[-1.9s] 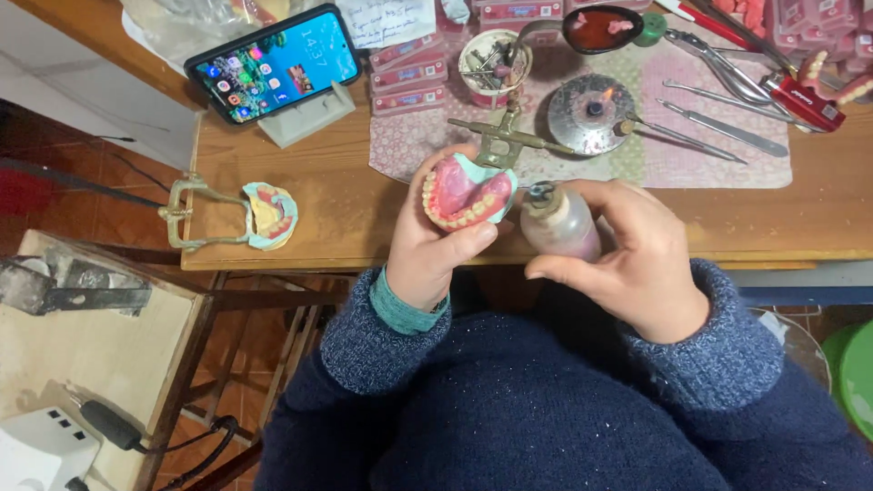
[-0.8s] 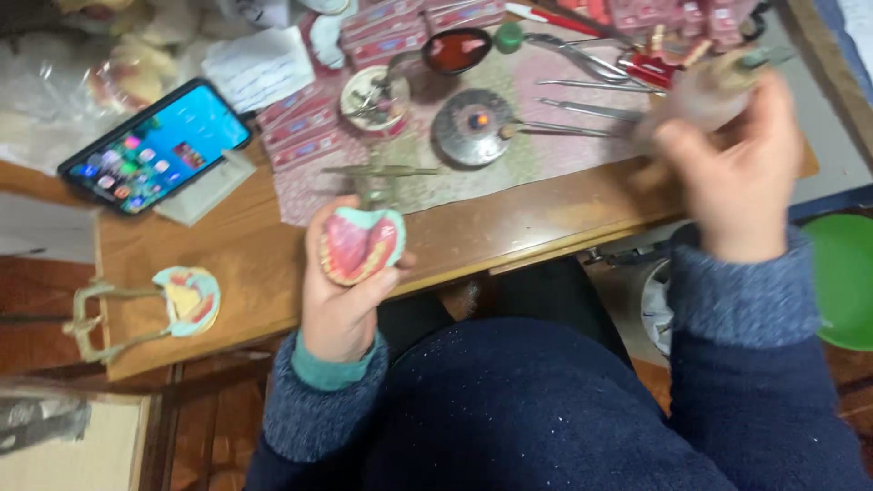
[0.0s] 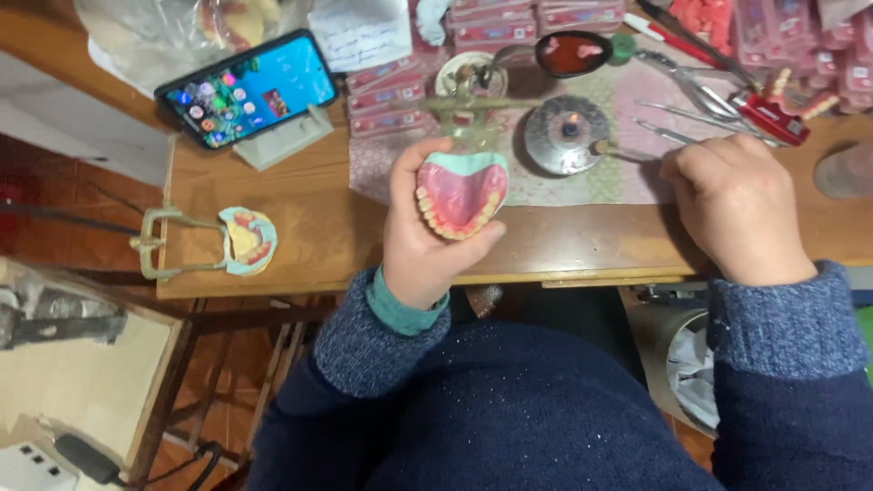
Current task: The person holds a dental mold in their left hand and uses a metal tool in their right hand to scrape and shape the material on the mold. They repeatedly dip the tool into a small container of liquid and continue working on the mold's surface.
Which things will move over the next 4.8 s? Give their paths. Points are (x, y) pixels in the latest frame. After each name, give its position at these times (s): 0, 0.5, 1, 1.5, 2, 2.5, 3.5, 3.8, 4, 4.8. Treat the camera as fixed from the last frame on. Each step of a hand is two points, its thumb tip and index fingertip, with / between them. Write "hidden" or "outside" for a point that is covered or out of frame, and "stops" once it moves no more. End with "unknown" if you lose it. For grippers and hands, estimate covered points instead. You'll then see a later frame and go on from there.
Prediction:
pink wax denture on teal cast with brass articulator arm: (461, 191) (459, 193) (471, 196) (479, 199) (483, 201) (484, 202) (481, 206) (482, 208) (480, 208) (471, 204)
metal wax spatula: (660, 161) (670, 153) (679, 145) (689, 93) (624, 190) (610, 209) (602, 217) (596, 205) (597, 209) (662, 155)
left hand: (495, 232)/(443, 147) (491, 227)/(449, 149) (499, 234)/(462, 156) (504, 234)/(472, 160) (504, 242)/(478, 165) (504, 245)/(481, 167) (500, 246)/(483, 172) (497, 246)/(485, 173) (495, 247)/(485, 173) (488, 239)/(478, 173)
right hand: (677, 173)/(677, 177) (659, 146)/(643, 143) (704, 127)/(663, 129) (708, 73)/(679, 80) (657, 175)/(632, 187) (628, 204)/(603, 209) (628, 207)/(600, 211) (631, 203)/(603, 206) (633, 201)/(605, 207) (704, 151)/(669, 153)

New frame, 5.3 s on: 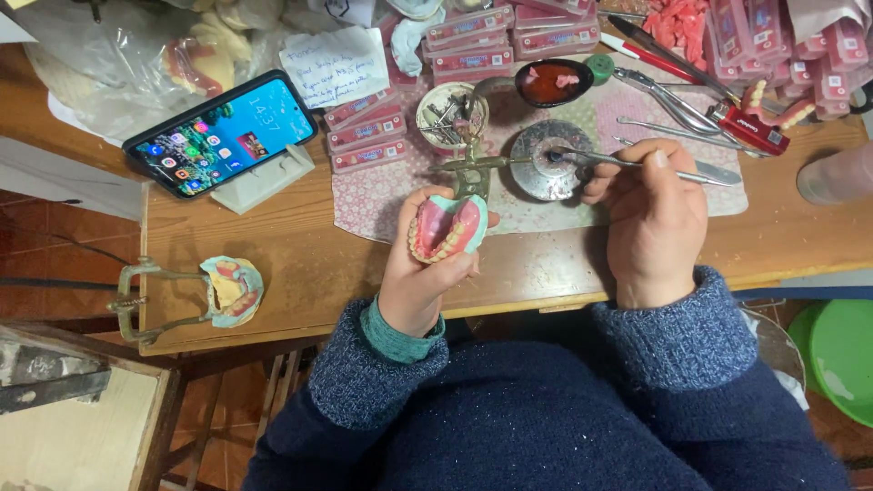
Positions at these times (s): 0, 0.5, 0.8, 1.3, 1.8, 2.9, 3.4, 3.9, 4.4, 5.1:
metal wax spatula: (641, 166) (637, 164) (637, 164) (569, 226) (569, 240) (561, 235) (611, 196) (629, 162) (645, 163) (635, 166)
left hand: (466, 260)/(448, 194) (465, 260)/(445, 194) (465, 265)/(447, 194) (473, 272)/(457, 195) (476, 273)/(461, 197) (472, 273)/(458, 199) (468, 276)/(455, 200) (483, 263)/(426, 197) (491, 260)/(434, 193) (494, 263)/(443, 188)
right hand: (660, 153)/(635, 153) (658, 151)/(633, 157) (656, 151)/(631, 157) (607, 222)/(576, 228) (596, 237)/(562, 243) (597, 235)/(567, 239) (652, 196)/(618, 196) (655, 151)/(623, 150) (664, 149)/(630, 153) (650, 155)/(617, 158)

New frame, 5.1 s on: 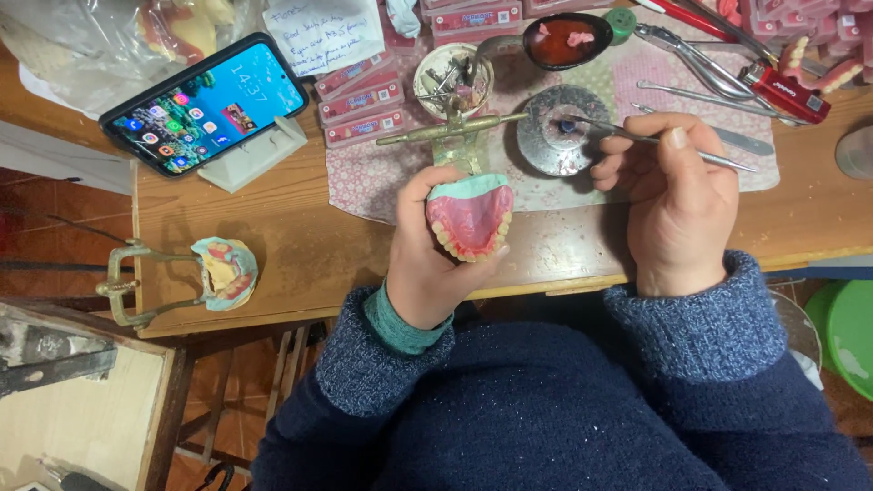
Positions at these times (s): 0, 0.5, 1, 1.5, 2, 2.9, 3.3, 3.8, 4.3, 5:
metal wax spatula: (660, 143) (657, 144) (659, 143) (656, 145) (657, 142) (664, 142) (662, 143) (662, 143) (652, 159) (594, 219)
right hand: (678, 131)/(640, 134) (676, 131)/(639, 136) (677, 130)/(645, 127) (672, 132)/(642, 128) (676, 131)/(644, 128) (679, 132)/(648, 126) (679, 131)/(648, 127) (678, 130)/(647, 126) (667, 147)/(631, 148) (611, 219)/(577, 212)

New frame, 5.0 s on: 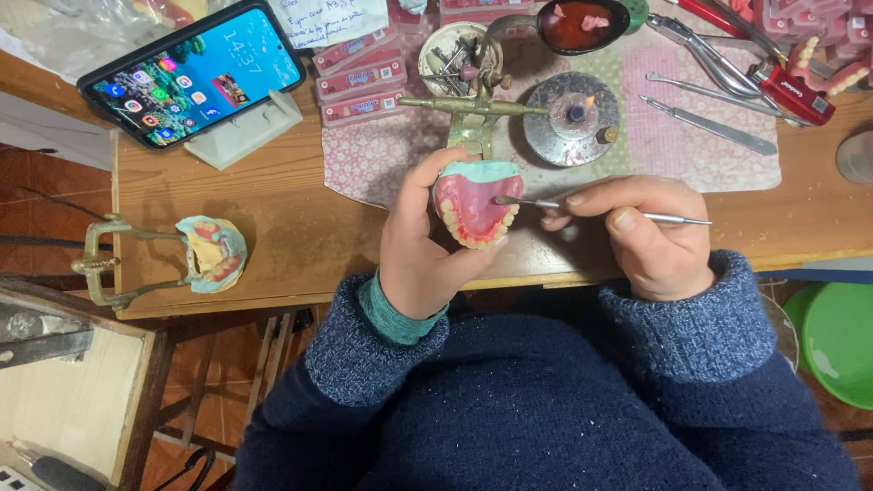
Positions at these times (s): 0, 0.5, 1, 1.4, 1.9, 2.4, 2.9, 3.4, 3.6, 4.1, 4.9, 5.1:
pink wax denture on teal cast with brass articulator arm: (477, 199) (477, 199) (475, 199) (476, 200) (482, 201) (482, 197) (486, 177) (495, 188) (495, 189) (488, 187) (469, 177) (472, 178)
metal wax spatula: (603, 211) (610, 196) (615, 204) (610, 200) (602, 218) (616, 200) (689, 54) (624, 183) (618, 197) (609, 213) (696, 66) (688, 64)
left hand: (501, 240)/(461, 152) (501, 239)/(460, 152) (500, 242)/(455, 152) (497, 238)/(457, 151) (499, 235)/(460, 150) (498, 232)/(462, 147) (499, 213)/(464, 122) (503, 220)/(478, 132) (504, 219)/(480, 134) (500, 222)/(472, 134) (498, 216)/(448, 122) (499, 216)/(449, 122)
right hand: (622, 212)/(585, 204) (625, 209)/(588, 206) (628, 212)/(592, 206) (619, 212)/(586, 208) (612, 216)/(583, 208) (616, 202)/(590, 196) (711, 37)/(681, 46) (655, 182)/(630, 184) (643, 197)/(619, 197) (636, 213)/(604, 209) (716, 59)/(684, 57) (705, 59)/(675, 58)

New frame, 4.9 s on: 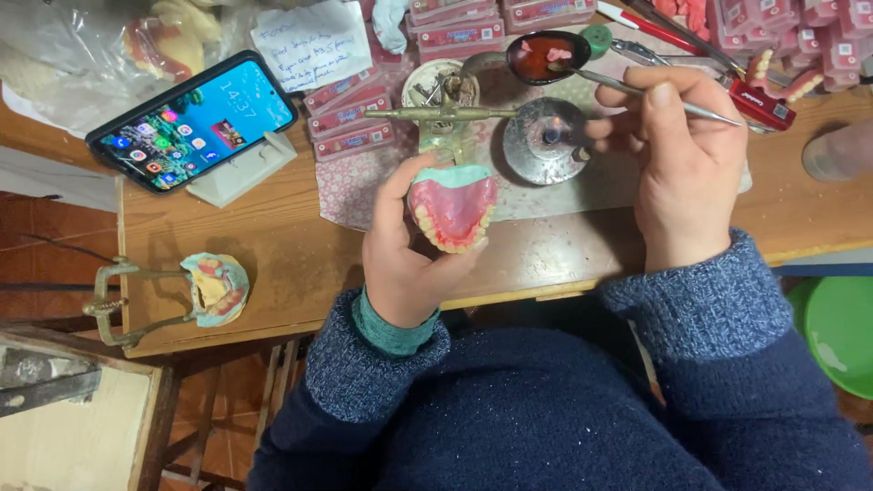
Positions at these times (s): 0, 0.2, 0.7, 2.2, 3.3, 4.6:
metal wax spatula: (651, 95) (644, 94) (586, 209) (596, 213) (588, 236) (637, 152)
left hand: (481, 239)/(429, 156) (482, 239)/(430, 156) (481, 254)/(433, 164) (477, 267)/(440, 165) (485, 262)/(442, 165) (489, 249)/(423, 167)
right hand: (667, 89)/(640, 88) (658, 89)/(632, 89) (619, 211)/(590, 211) (621, 227)/(596, 221) (605, 240)/(584, 229) (644, 139)/(627, 140)

